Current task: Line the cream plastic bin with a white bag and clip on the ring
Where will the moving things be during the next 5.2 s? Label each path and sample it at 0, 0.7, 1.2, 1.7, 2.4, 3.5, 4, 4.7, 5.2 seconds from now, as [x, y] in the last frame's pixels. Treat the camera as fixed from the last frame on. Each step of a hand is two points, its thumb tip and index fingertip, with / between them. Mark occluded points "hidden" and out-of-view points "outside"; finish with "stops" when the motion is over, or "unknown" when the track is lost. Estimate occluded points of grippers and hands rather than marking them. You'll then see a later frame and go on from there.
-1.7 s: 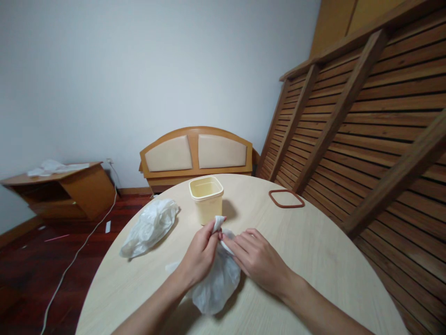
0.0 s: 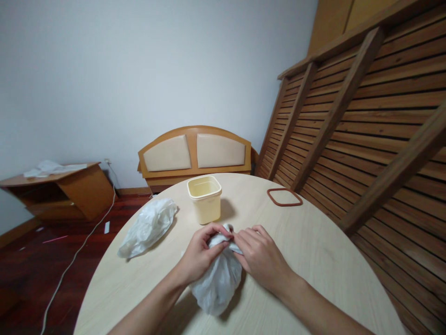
filled white plastic bag: [217, 278] [216, 275] [217, 270] [219, 276] [218, 276] [218, 281] [220, 281] [223, 285] [227, 289]
left hand: [231, 242]/[228, 236] [224, 235]/[225, 233] [220, 234]/[223, 224] [228, 241]/[230, 227] [226, 239]/[229, 230] [227, 240]/[228, 236] [226, 246]/[231, 248] [229, 252]/[238, 245] [232, 252]/[236, 252]
right hand: [233, 246]/[230, 241] [232, 251]/[229, 246] [235, 245]/[228, 240] [237, 242]/[231, 242] [232, 249]/[228, 240] [235, 247]/[226, 243] [235, 244]/[232, 235] [241, 257]/[244, 258] [241, 246]/[245, 252]

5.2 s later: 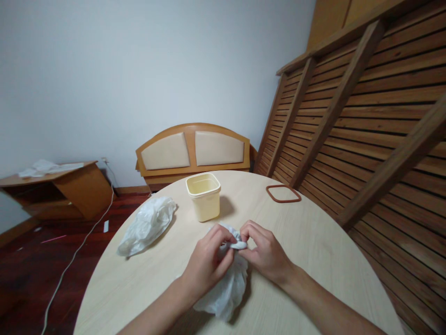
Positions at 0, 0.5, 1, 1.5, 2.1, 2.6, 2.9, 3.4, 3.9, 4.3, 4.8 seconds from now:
filled white plastic bag: [227, 286] [224, 288] [219, 285] [234, 288] [240, 279] [241, 268] [238, 268] [248, 253] [264, 240] [278, 231] [313, 229]
left hand: [232, 248]/[236, 248] [237, 242]/[234, 229] [227, 231]/[224, 226] [225, 227]/[222, 224] [217, 221]/[214, 218] [212, 218]/[211, 217] [217, 225]/[218, 224] [231, 251]/[238, 232] [231, 249]/[233, 231] [232, 255]/[235, 239] unknown
right hand: [241, 242]/[245, 248] [240, 239]/[234, 245] [233, 253]/[232, 250] [230, 247]/[231, 235] [233, 243]/[227, 226] [235, 242]/[229, 226] [232, 273]/[219, 231] [236, 247]/[235, 218] [247, 232]/[251, 213] [252, 256]/[241, 224] [268, 218]/[263, 211]

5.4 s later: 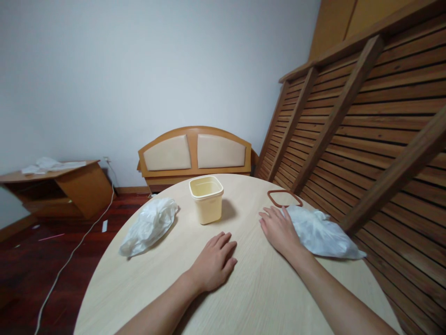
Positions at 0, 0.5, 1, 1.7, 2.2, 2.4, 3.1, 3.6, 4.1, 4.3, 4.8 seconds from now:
empty white plastic bag: [151, 226] [151, 226] [151, 226] [151, 226] [151, 226] [151, 226] [153, 223] [182, 232] [190, 245] [196, 245] [222, 264]
cream plastic bin: [207, 199] [207, 199] [207, 199] [207, 198] [223, 202] [226, 201] stops
left hand: [234, 261]/[237, 244] [230, 261]/[234, 244] [211, 229]/[212, 232] unknown
right hand: [263, 220]/[259, 215] [236, 231]/[235, 219] [239, 234]/[236, 223] [216, 222]/[219, 200] [229, 229]/[235, 210] [231, 230]/[236, 211] [239, 228]/[244, 209] [236, 230]/[233, 225] [228, 238]/[224, 239] [235, 232]/[233, 234] [251, 221]/[248, 216]

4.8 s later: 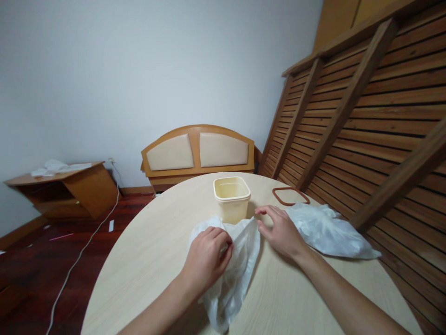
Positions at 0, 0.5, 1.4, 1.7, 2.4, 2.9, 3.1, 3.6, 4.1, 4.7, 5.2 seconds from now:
empty white plastic bag: [228, 265] [225, 272] [221, 270] [222, 272] [223, 266] [224, 266] [223, 266] [235, 278] [238, 270] [239, 249] [240, 263]
left hand: [229, 246]/[231, 249] [223, 236]/[223, 235] [215, 242]/[224, 242] [215, 235]/[220, 237] [202, 226]/[211, 228] [217, 234]/[214, 226] [215, 242]/[213, 227] [213, 227]/[217, 221] [209, 262]/[217, 236] [221, 243]/[220, 225] [230, 243]/[224, 212]
right hand: [258, 222]/[255, 216] [250, 249]/[245, 243] [240, 275]/[231, 252] [243, 268]/[234, 258] [252, 221]/[248, 220] [253, 226]/[250, 218] [255, 223]/[250, 223] [222, 295]/[222, 234] [246, 266]/[233, 249] [256, 231]/[251, 215] [259, 237]/[251, 241]

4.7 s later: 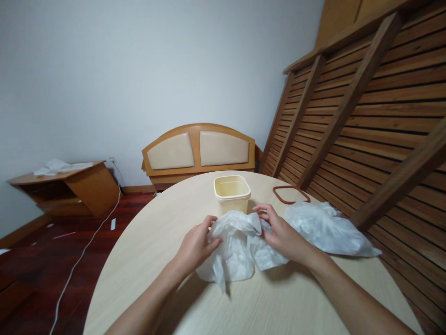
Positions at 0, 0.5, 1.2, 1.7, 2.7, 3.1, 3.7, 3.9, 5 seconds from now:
empty white plastic bag: [238, 247] [240, 260] [247, 264] [264, 230] [262, 214] [283, 179] [276, 189] [271, 197] [273, 222]
cream plastic bin: [232, 196] [232, 196] [232, 196] [232, 196] [232, 196] [235, 195] [248, 203] [247, 198] [247, 198]
left hand: [220, 240]/[219, 222] [229, 240]/[224, 210] [225, 234]/[231, 231] [249, 201]/[250, 194] [227, 191]/[228, 179] [228, 198]/[229, 200] [235, 200]/[228, 185] [233, 196]/[231, 187] [242, 205]/[243, 208]
right hand: [255, 228]/[250, 212] [259, 234]/[250, 238] [249, 241]/[242, 222] [256, 193]/[246, 191] [261, 177]/[258, 179] [300, 148]/[306, 147] [276, 162]/[279, 163] [269, 175]/[268, 172] [253, 193]/[246, 195]

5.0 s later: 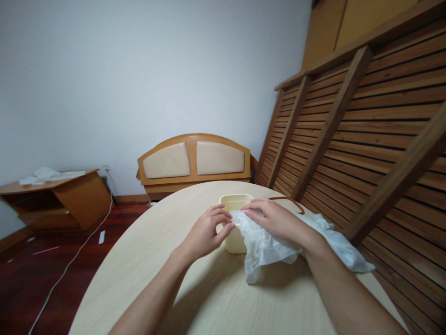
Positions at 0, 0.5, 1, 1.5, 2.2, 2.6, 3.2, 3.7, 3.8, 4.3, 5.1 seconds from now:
empty white plastic bag: [265, 242] [268, 247] [256, 242] [242, 236] [273, 254] [276, 252] [266, 253] [260, 245] [261, 245] [266, 239] [261, 241]
left hand: [234, 224]/[235, 227] [241, 237]/[249, 221] [227, 224]/[231, 226] [219, 218]/[223, 220] [232, 238]/[250, 223] [261, 257]/[258, 243] [229, 226]/[235, 222] [227, 217]/[228, 207] [228, 217]/[228, 208] [228, 212]/[230, 212] [231, 216]/[231, 221]
right hand: [245, 212]/[239, 213] [245, 213]/[241, 217] [252, 228]/[248, 216] [256, 227]/[255, 228] [252, 210]/[253, 214] [254, 212]/[252, 216] [256, 205]/[252, 202] [265, 209]/[276, 220] [267, 218]/[280, 226] [271, 192]/[270, 190] [272, 200]/[268, 206]

